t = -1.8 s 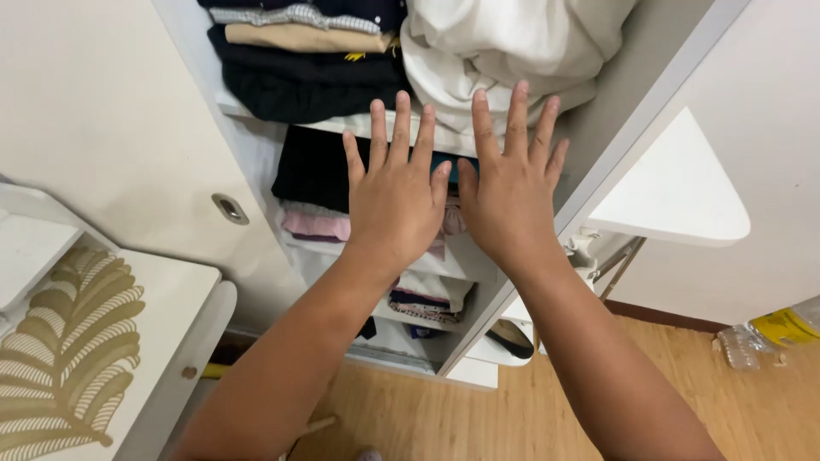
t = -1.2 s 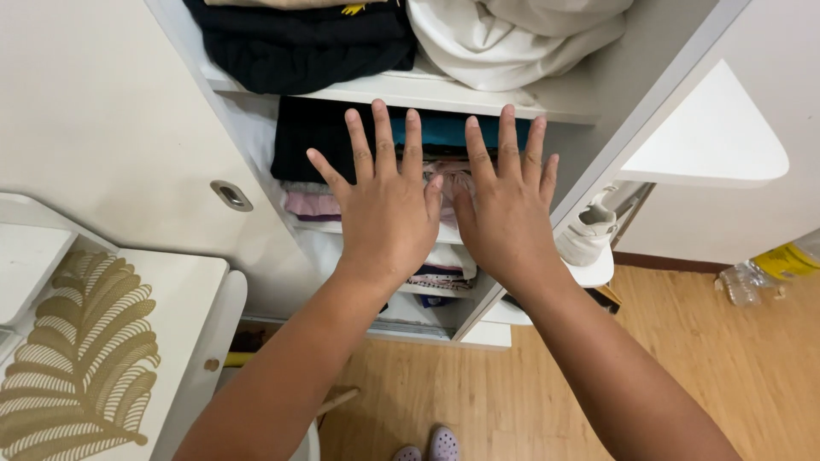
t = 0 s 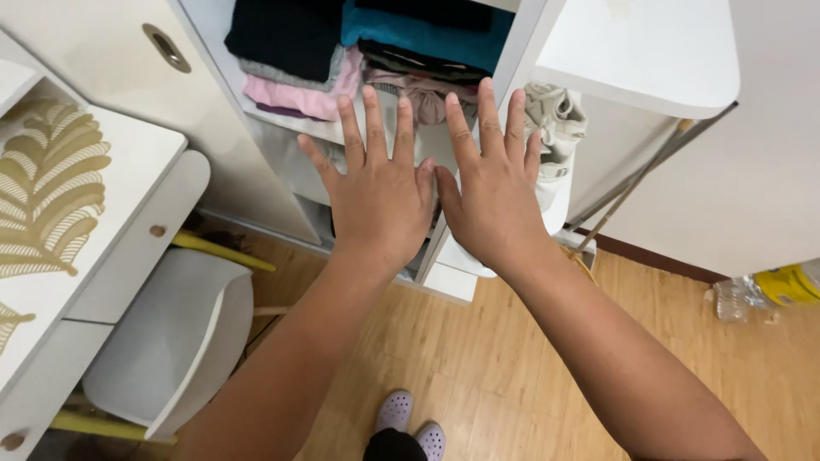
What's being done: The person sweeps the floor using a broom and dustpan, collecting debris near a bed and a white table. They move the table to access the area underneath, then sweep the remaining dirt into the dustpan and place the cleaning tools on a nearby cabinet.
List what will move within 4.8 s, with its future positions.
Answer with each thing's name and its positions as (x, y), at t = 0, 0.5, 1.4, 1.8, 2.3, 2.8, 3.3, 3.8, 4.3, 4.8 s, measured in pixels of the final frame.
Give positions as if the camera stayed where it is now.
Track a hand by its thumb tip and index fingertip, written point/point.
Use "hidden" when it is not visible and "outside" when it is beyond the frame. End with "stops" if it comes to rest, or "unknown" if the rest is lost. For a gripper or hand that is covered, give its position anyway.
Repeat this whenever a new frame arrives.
left hand: (426, 165)/(400, 103) (413, 182)/(364, 131) (453, 201)/(396, 157) (460, 208)/(401, 166) (474, 192)/(410, 156) (458, 149)/(392, 108) (434, 104)/(365, 69) (434, 101)/(361, 47) (451, 113)/(380, 59) (430, 96)/(379, 59)
right hand: (437, 173)/(451, 101) (441, 188)/(437, 115) (476, 184)/(463, 115) (488, 205)/(476, 137) (494, 196)/(485, 127) (477, 157)/(463, 89) (456, 106)/(438, 42) (452, 95)/(432, 31) (448, 92)/(422, 46) (437, 78)/(405, 39)

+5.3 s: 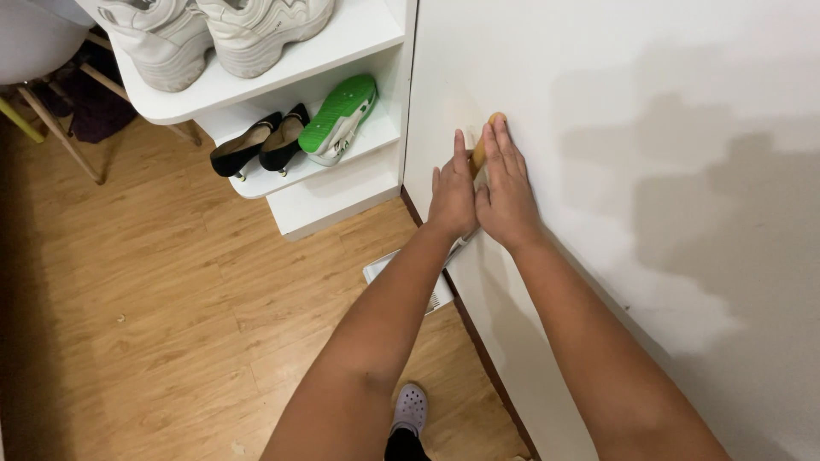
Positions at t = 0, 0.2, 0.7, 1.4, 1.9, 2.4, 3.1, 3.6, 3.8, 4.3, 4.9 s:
broom with yellow grip: (477, 160) (479, 160) (477, 185) (393, 263) (240, 331) (76, 400) outside outside outside outside outside
white long-handled dustpan: (429, 288) (429, 288) (429, 288) (396, 299) (283, 360) (182, 429) outside outside outside outside outside
left hand: (482, 185)/(455, 133) (479, 187)/(474, 144) (486, 198)/(479, 169) (427, 236)/(428, 227) (284, 282)/(287, 277) (153, 381)/(129, 365) outside outside outside outside outside
right hand: (491, 185)/(488, 124) (486, 186)/(492, 119) (477, 172)/(488, 144) (411, 246)/(408, 239) (284, 323)/(291, 319) (96, 379)/(109, 356) outside outside outside outside outside

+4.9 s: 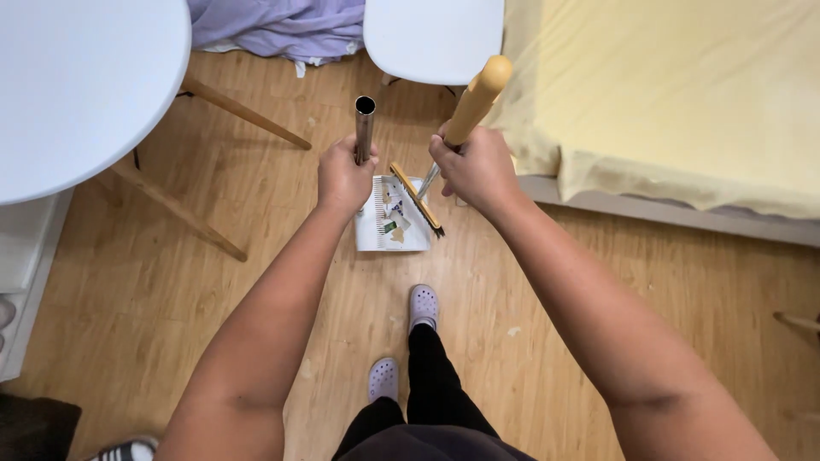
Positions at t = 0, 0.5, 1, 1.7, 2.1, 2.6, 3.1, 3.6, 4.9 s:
broom with yellow grip: (439, 160) (437, 97) (357, 101) (245, 136) (232, 116) (256, 105) (262, 99) (240, 86) (210, 106)
white long-handled dustpan: (392, 214) (389, 191) (365, 185) (301, 209) (287, 204) (307, 200) (311, 195) (299, 192) (299, 192)
left hand: (373, 160)/(370, 153) (365, 126)/(361, 119) (304, 126)/(295, 120) (213, 171)/(206, 164) (206, 166)/(200, 165) (219, 160)/(209, 155) (220, 146)/(208, 140) (158, 86)/(133, 73) (148, 60)/(133, 39)
right hand: (432, 139)/(437, 156) (424, 74)/(432, 92) (342, 72)/(355, 87) (214, 105)/(241, 116) (206, 93)/(235, 107) (241, 98)/(254, 96) (255, 97)/(264, 94) (225, 80)/(237, 80) (185, 97)/(211, 95)

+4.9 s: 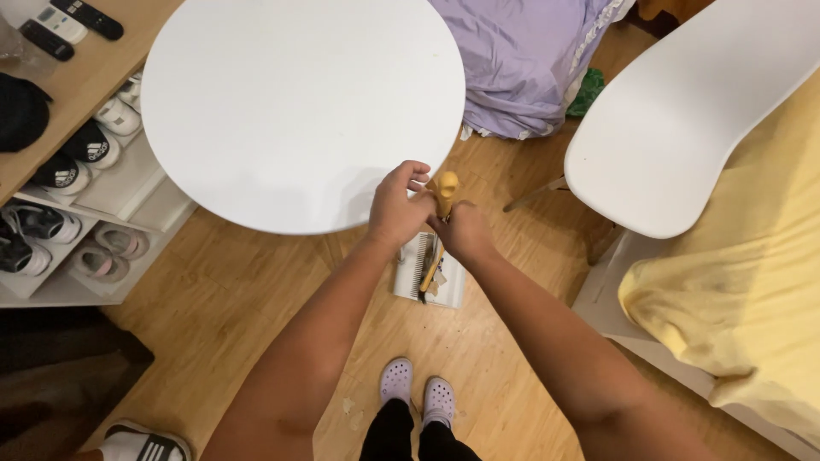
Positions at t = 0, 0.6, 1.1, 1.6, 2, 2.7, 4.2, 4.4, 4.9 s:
broom with yellow grip: (442, 230) (422, 213) (443, 213) (488, 202) (577, 189) (628, 129) (560, 123) (565, 122) (561, 157)
white long-handled dustpan: (427, 270) (427, 270) (427, 270) (442, 263) (465, 243) (492, 202) (481, 153) (484, 143) (479, 150)
left hand: (429, 196)/(426, 174) (432, 192)/(423, 154) (440, 205)/(425, 181) (443, 185)/(437, 204) (483, 163)/(474, 190) (509, 89)/(507, 107) (482, 20)/(480, 36) (491, 14)/(490, 34) (493, 40)/(490, 60)
right hand: (428, 218)/(446, 220) (415, 206)/(417, 199) (443, 195)/(446, 189) (495, 164)/(507, 158) (590, 152)/(594, 157) (647, 93)/(650, 91) (551, 115)/(562, 115) (561, 117)/(569, 118) (549, 148)/(560, 146)

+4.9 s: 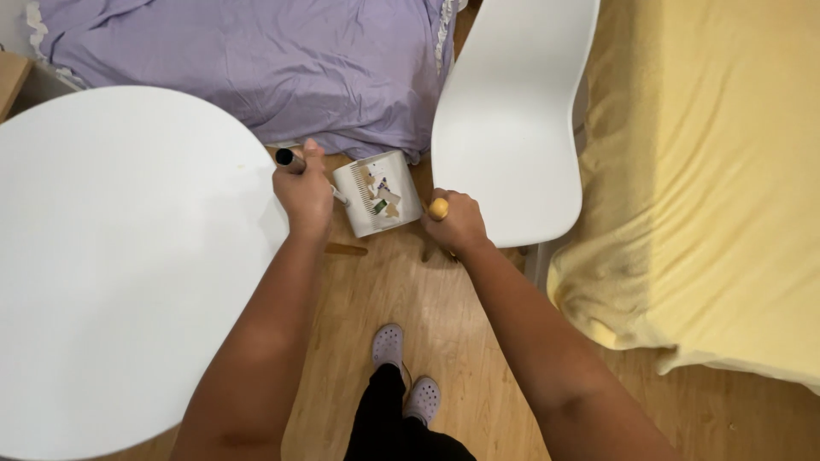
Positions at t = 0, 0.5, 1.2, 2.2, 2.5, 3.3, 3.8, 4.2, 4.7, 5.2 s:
broom with yellow grip: (439, 220) (439, 270) (410, 306) (377, 318) (374, 317) (377, 278) (380, 232) (365, 193) (379, 150) (380, 158)
white long-handled dustpan: (377, 193) (377, 232) (330, 250) (325, 255) (327, 252) (335, 225) (329, 210) (316, 182) (313, 139) (325, 127)
white chair with wooden legs: (510, 128) (490, 162) (477, 206) (472, 224) (473, 226) (481, 228) (478, 227) (469, 232) (462, 244) (465, 246)
left hand: (310, 141)/(318, 161) (309, 171)/(320, 182) (300, 156)/(295, 182) (283, 152)/(288, 177) (268, 141)/(282, 158) (261, 129)/(278, 144) (254, 106)/(272, 127) (268, 87)/(272, 119) (283, 57)/(284, 90) (300, 65)/(302, 91)
right hand: (424, 217)/(434, 209) (434, 276)/(439, 266) (411, 316)/(417, 309) (375, 325)/(370, 316) (368, 304)/(374, 298) (382, 256)/(388, 255) (379, 202)/(383, 204) (351, 163)/(367, 165) (356, 130)/(383, 132) (365, 138)/(387, 144)

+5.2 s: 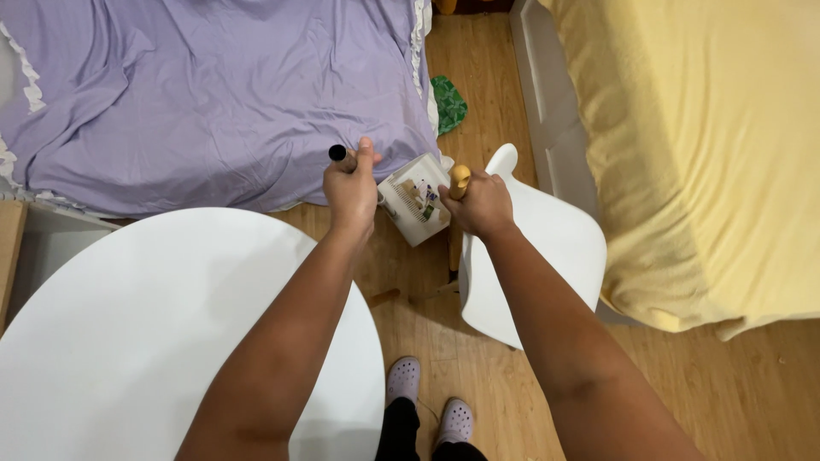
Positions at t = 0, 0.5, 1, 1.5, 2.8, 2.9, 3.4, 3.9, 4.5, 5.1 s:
broom with yellow grip: (457, 205) (462, 245) (499, 267) (504, 274) (511, 255) (511, 264) (527, 313) (525, 311) (527, 324) (556, 384)
white long-handled dustpan: (418, 199) (444, 221) (465, 262) (459, 243) (472, 240) (476, 246) (504, 285) (508, 315) (519, 319) (540, 390)
white chair with wooden legs: (528, 254) (559, 289) (593, 324) (596, 331) (580, 322) (586, 332) (605, 374) (609, 385) (619, 386) (646, 431)
left hand: (365, 141)/(372, 166) (398, 165)/(404, 185) (414, 195)/(420, 219) (387, 173)/(398, 190) (402, 180)/(415, 208) (404, 186)/(417, 211) (429, 215)/(441, 236) (448, 255)/(459, 273) (487, 291)/(490, 312) (507, 335)/(506, 355)
right hand: (438, 191)/(458, 188) (451, 251)/(471, 255) (482, 273)/(500, 272) (506, 242)/(512, 258) (507, 243)/(512, 244) (506, 256)/(513, 257) (518, 307)/(523, 307) (513, 298)/(525, 298) (512, 314)/(523, 320) (541, 378)/(549, 379)

